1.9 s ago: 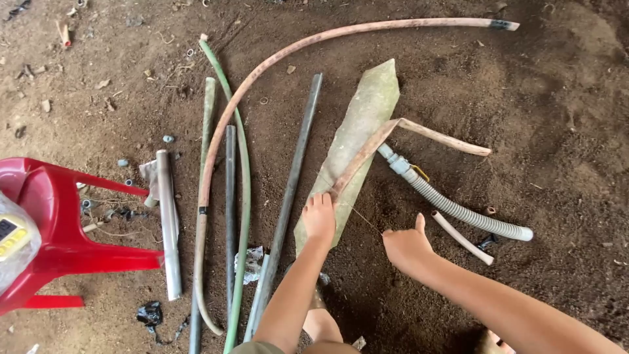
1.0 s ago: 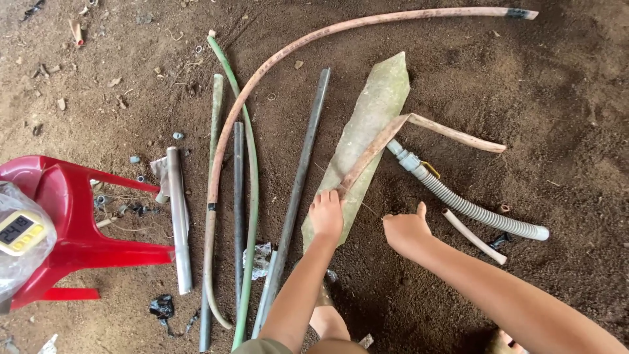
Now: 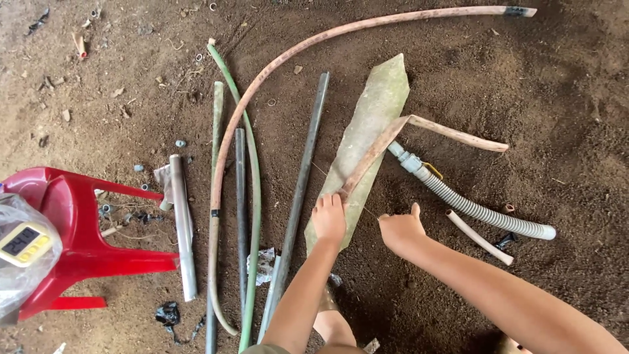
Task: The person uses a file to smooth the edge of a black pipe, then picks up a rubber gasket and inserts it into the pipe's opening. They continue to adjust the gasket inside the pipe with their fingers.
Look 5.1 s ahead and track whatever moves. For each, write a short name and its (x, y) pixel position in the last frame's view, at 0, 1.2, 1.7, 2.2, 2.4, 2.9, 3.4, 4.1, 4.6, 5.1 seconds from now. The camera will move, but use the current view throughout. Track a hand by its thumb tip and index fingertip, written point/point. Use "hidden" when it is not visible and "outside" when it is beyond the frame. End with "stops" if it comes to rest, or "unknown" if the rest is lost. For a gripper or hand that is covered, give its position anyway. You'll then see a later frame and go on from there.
thin hacksaw blade: (346, 191) (344, 190) (369, 212) (342, 190) (345, 192) (376, 220) (344, 191) (372, 218) (339, 187) (376, 215)
right hand: (400, 229)/(390, 222) (397, 228)/(387, 218) (421, 253)/(415, 246) (392, 227)/(384, 219) (399, 232)/(389, 221) (426, 258)/(418, 236) (386, 232)/(391, 221) (420, 257)/(419, 241) (391, 227)/(382, 216) (431, 253)/(418, 238)

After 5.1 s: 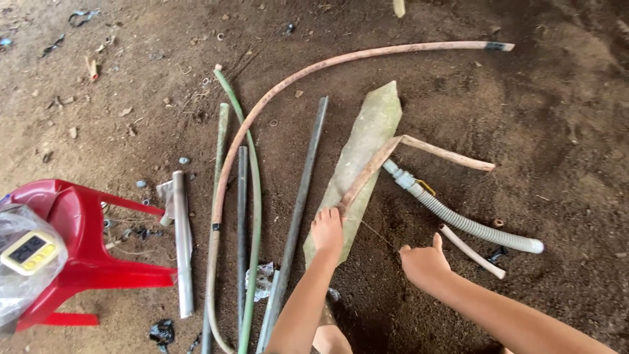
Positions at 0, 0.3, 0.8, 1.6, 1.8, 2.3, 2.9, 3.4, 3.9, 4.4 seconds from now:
thin hacksaw blade: (371, 228) (368, 230) (341, 206) (362, 225) (345, 208) (363, 225) (360, 224) (353, 218) (375, 237) (341, 211)
right hand: (423, 263)/(411, 250) (413, 267)/(408, 250) (392, 239)/(383, 230) (413, 258)/(403, 247) (398, 241)/(389, 232) (415, 256)/(405, 245) (415, 257)/(403, 246) (409, 256)/(402, 249) (427, 274)/(426, 259) (393, 243)/(381, 233)

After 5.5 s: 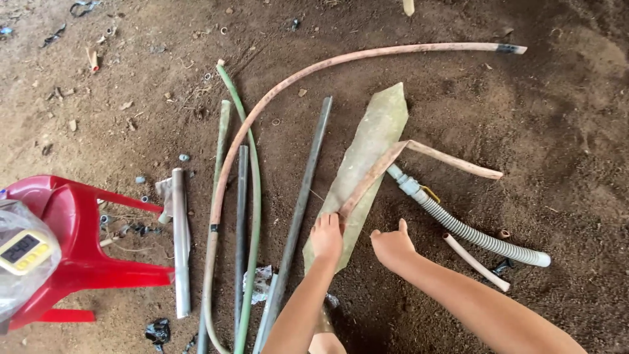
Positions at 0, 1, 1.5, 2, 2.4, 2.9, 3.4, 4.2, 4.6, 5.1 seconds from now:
thin hacksaw blade: (341, 211) (353, 219) (356, 218) (367, 229) (348, 213) (380, 242) (346, 211) (377, 238) (343, 209) (356, 222)
right hand: (394, 246)/(381, 235) (411, 254)/(398, 242) (415, 259)/(401, 246) (421, 266)/(408, 252) (397, 249)/(388, 239) (434, 278)/(422, 265) (397, 247)/(387, 237) (433, 277)/(420, 263) (393, 247)/(385, 234) (410, 262)/(400, 250)

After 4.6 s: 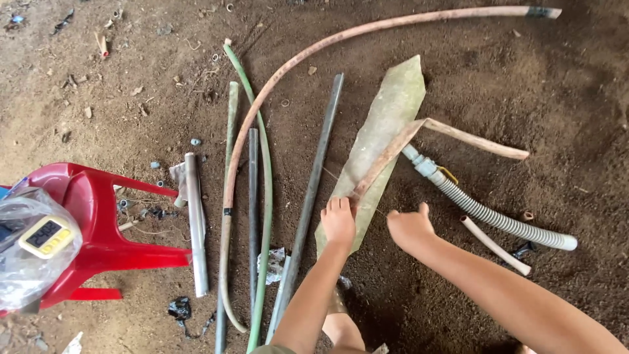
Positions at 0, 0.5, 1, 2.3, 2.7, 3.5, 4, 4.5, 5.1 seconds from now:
thin hacksaw blade: (356, 193) (370, 206) (375, 210) (361, 199) (356, 194) (367, 203) (361, 199) (388, 218) (361, 196)
right hand: (408, 231)/(400, 218) (427, 247)/(416, 234) (433, 249)/(422, 237) (421, 242)/(409, 229) (413, 232)/(400, 219) (426, 247)/(416, 234) (422, 239)/(408, 225) (447, 257)/(431, 239) (420, 237)/(407, 224)

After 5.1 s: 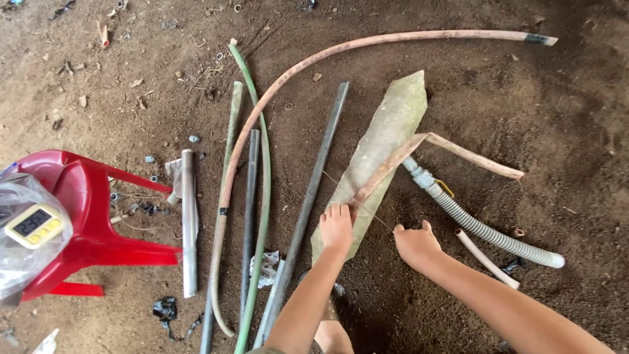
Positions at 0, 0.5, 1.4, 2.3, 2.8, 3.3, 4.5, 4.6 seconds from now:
thin hacksaw blade: (359, 202) (386, 224) (370, 214) (356, 203) (379, 223) (353, 202) stops
right hand: (416, 244)/(403, 231) (449, 275)/(438, 262) (426, 260)/(416, 246) (412, 245)/(400, 232) (439, 265)/(425, 250) (410, 242)/(397, 232) (406, 246)/(393, 232) (410, 249)/(397, 233)

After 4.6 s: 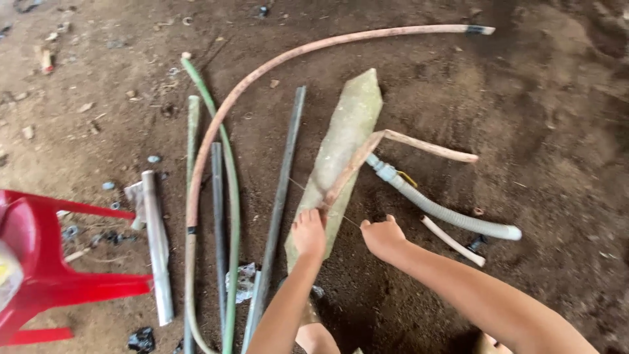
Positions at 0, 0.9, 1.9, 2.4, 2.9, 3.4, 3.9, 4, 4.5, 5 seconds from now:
thin hacksaw blade: (325, 204) (326, 200) (321, 199) (338, 215) (333, 211) (323, 203) (352, 222) (335, 210) (324, 202) (352, 221)
right hand: (383, 238)/(370, 225) (384, 237)/(371, 226) (376, 240)/(365, 227) (392, 252)/(380, 238) (388, 250)/(376, 237) (384, 238)/(371, 226) (407, 255)/(395, 243) (394, 247)/(383, 236) (381, 237)/(370, 226) (406, 255)/(396, 244)

